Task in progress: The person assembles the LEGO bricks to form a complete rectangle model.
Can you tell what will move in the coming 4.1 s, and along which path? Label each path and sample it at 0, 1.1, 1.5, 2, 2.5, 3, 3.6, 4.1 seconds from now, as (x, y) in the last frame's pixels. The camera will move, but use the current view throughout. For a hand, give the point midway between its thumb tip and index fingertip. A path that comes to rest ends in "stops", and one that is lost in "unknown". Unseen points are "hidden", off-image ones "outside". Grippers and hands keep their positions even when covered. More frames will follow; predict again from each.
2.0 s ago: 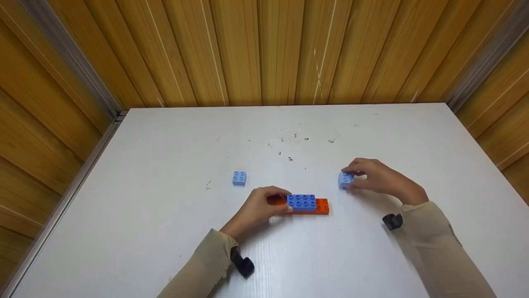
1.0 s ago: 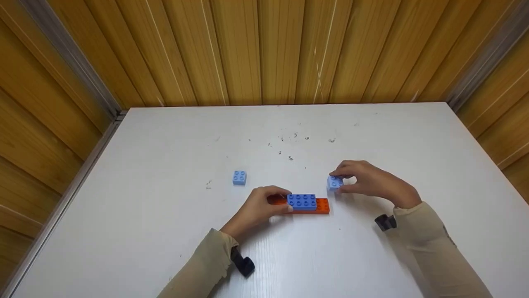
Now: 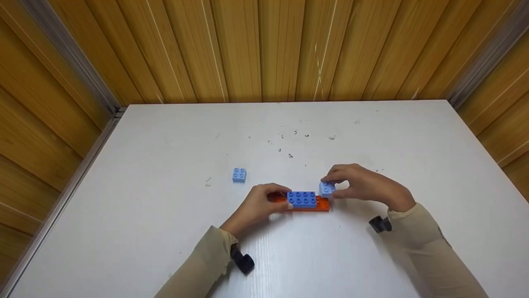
light blue square brick: (326, 189) (323, 196) stops
right hand: (332, 195) (328, 201) (327, 202) (327, 203) stops

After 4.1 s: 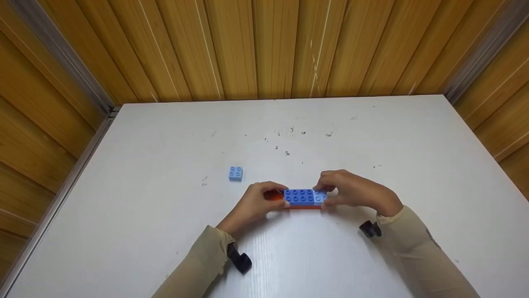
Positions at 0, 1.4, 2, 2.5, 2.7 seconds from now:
left hand: (292, 200) (293, 200) (288, 199) (273, 188) (264, 184)

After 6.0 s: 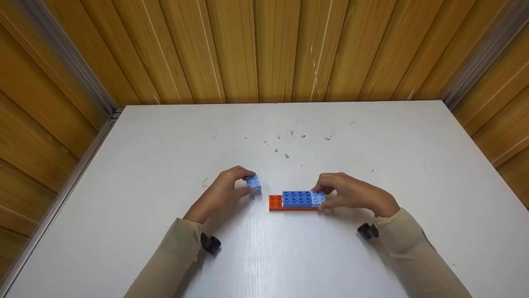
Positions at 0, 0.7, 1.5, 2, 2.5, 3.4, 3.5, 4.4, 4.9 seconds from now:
light blue square brick: (254, 183) (263, 187) (271, 194) (274, 196) stops
left hand: (258, 186) (268, 190) (274, 196) (277, 198) stops

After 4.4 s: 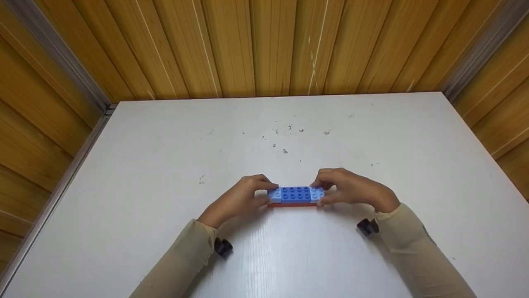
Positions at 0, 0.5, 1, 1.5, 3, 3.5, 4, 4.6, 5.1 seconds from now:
light blue square brick: (317, 194) (317, 194) (317, 194) (317, 194) (316, 194) (315, 190) (313, 181) (312, 174) (312, 168)
light blue square brick: (274, 195) (275, 194) (274, 195) (274, 195) (274, 195) (273, 191) (272, 182) (273, 175) (273, 170)
blue rectangular brick: (296, 195) (296, 195) (296, 195) (296, 195) (295, 194) (294, 190) (292, 181) (293, 174) (292, 169)
long orange base plate: (295, 204) (295, 204) (295, 204) (295, 204) (295, 205) (294, 200) (292, 191) (293, 184) (293, 179)
left hand: (278, 196) (278, 195) (278, 195) (279, 197) (279, 197) (277, 192) (275, 184) (277, 177) (277, 172)
right hand: (321, 201) (321, 201) (321, 201) (321, 201) (320, 201) (318, 196) (315, 187) (314, 179) (314, 172)

